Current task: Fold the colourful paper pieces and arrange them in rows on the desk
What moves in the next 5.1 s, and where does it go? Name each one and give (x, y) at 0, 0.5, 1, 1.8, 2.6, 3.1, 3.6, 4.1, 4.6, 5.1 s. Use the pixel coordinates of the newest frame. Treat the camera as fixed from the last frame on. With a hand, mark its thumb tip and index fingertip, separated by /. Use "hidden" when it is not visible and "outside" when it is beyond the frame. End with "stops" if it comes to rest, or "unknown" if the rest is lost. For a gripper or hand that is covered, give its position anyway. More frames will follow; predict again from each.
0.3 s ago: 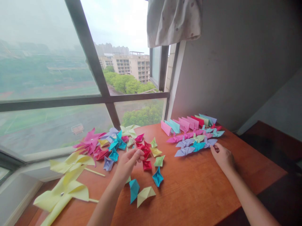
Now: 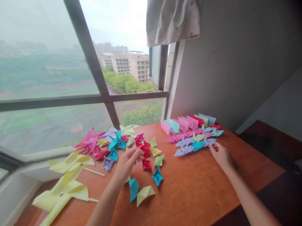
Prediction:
teal origami butterfly: (116, 140) (116, 140) (116, 140) (116, 140) (117, 140) (115, 138) (116, 137) (150, 153) (145, 154) (144, 152)
left hand: (141, 151)/(143, 156) (140, 150)/(142, 154) (111, 148)/(113, 148) (111, 151)/(112, 148) (116, 150)/(117, 146) (123, 148)/(123, 143) (120, 146)/(124, 141) (134, 156)/(143, 167) (141, 151)/(139, 155) (143, 153)/(141, 151)
right hand: (210, 146)/(211, 148) (217, 143)/(219, 140) (161, 139)/(158, 138) (156, 147)/(152, 146) (156, 148)/(152, 147) (155, 148)/(152, 147) (155, 147)/(152, 147) (156, 144)/(151, 152) (150, 150)/(150, 149) (151, 150)/(151, 144)

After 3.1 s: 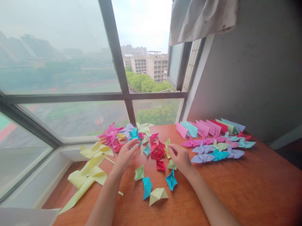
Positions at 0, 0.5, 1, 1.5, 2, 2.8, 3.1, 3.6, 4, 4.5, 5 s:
teal origami butterfly: (134, 134) (137, 132) (168, 154) (163, 155) (162, 152) (164, 155) (166, 157) (165, 155) (160, 144) (169, 143) (217, 150)
left hand: (140, 144)/(139, 139) (138, 141)/(141, 137) (151, 154)/(159, 166) (158, 150)/(154, 153) (159, 152)/(157, 150) (162, 157)/(161, 161) (161, 160)/(161, 162) (160, 157)/(159, 162) (155, 148)/(154, 154) (161, 152)/(161, 158) (162, 153)/(162, 158)
right hand: (171, 149)/(167, 148) (170, 148)/(167, 147) (172, 145)/(167, 153) (166, 150)/(166, 149) (168, 151)/(167, 145) (171, 150)/(169, 149) (172, 148)/(170, 148) (174, 145)/(173, 145) (175, 146)/(175, 145) (174, 147)/(173, 146) unknown

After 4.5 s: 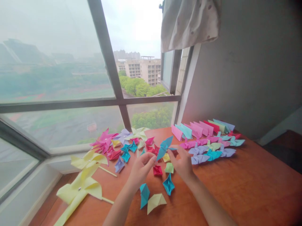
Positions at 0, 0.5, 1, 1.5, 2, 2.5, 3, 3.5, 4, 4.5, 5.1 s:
teal origami butterfly: (165, 148) (210, 151) (242, 153) stops
pink origami butterfly: hidden hidden hidden hidden hidden hidden hidden (149, 139) (167, 152) (160, 154) (159, 155)
left hand: (158, 157)/(158, 163) (159, 157)/(159, 163) (158, 158)/(159, 163) (158, 157)/(158, 163) (148, 153)/(149, 156) (111, 150)/(108, 147) (114, 151)/(109, 152) (141, 154)/(147, 146) (153, 166)/(164, 158) (152, 158)/(153, 154) (157, 160)/(157, 161)

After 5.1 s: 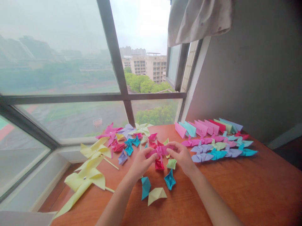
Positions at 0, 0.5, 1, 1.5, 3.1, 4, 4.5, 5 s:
pink origami butterfly: (161, 151) (161, 151) (160, 150) (160, 147) hidden (259, 149) stops
left hand: (159, 154)/(159, 156) (158, 152)/(157, 154) (154, 150)/(154, 155) (152, 147)/(150, 153) (157, 149)/(158, 152) (157, 148)/(158, 152) (156, 148)/(157, 151) (149, 145)/(150, 148)
right hand: (166, 150)/(165, 147) (166, 150)/(166, 148) (171, 147)/(169, 145) (174, 144)/(174, 142) unknown

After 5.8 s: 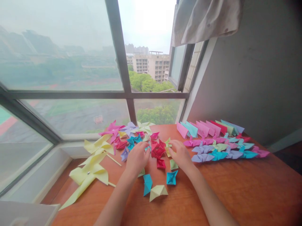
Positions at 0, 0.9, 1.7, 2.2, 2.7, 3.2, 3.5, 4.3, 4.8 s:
yellow paper boat: (158, 191) (158, 191) (162, 189) (162, 182) (163, 192) (166, 188) (205, 170) (210, 171) (210, 172)
left hand: (149, 149)/(151, 147) (148, 151)/(151, 148) (154, 189)/(161, 186) (159, 180)/(160, 182) (162, 184)/(164, 186) (158, 181)/(162, 185) (161, 185)/(163, 190) (165, 190)/(166, 193) (165, 191)/(166, 193)
right hand: (171, 149)/(168, 145) (168, 150)/(166, 146) (184, 170)/(180, 163) (181, 174)/(177, 166) (174, 191)/(169, 189) (180, 190)/(175, 190) (216, 181)/(213, 178) (219, 180)/(214, 177) (219, 181)/(215, 176)

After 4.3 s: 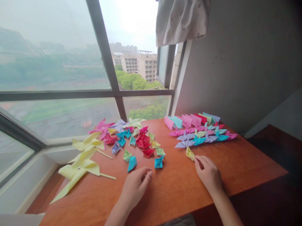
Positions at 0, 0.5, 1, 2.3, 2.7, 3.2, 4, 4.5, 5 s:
teal paper boat: (159, 163) (159, 163) (159, 163) (159, 169) (159, 170) (160, 171) (159, 167) (181, 155) (200, 151)
left hand: (151, 172)/(153, 176) (151, 173)/(153, 176) (151, 173)/(153, 175) (152, 171)/(157, 172) (152, 172)/(158, 172) (151, 171)/(157, 172) (149, 168)/(153, 166) (149, 175)/(155, 173) (148, 175)/(154, 175)
right hand: (197, 160)/(194, 158) (197, 160)/(195, 158) (196, 160)/(194, 160) (168, 169)/(164, 164) (168, 169)/(164, 167) (167, 169)/(164, 170) (168, 169)/(165, 171) (187, 165)/(184, 163) (207, 158)/(207, 156)

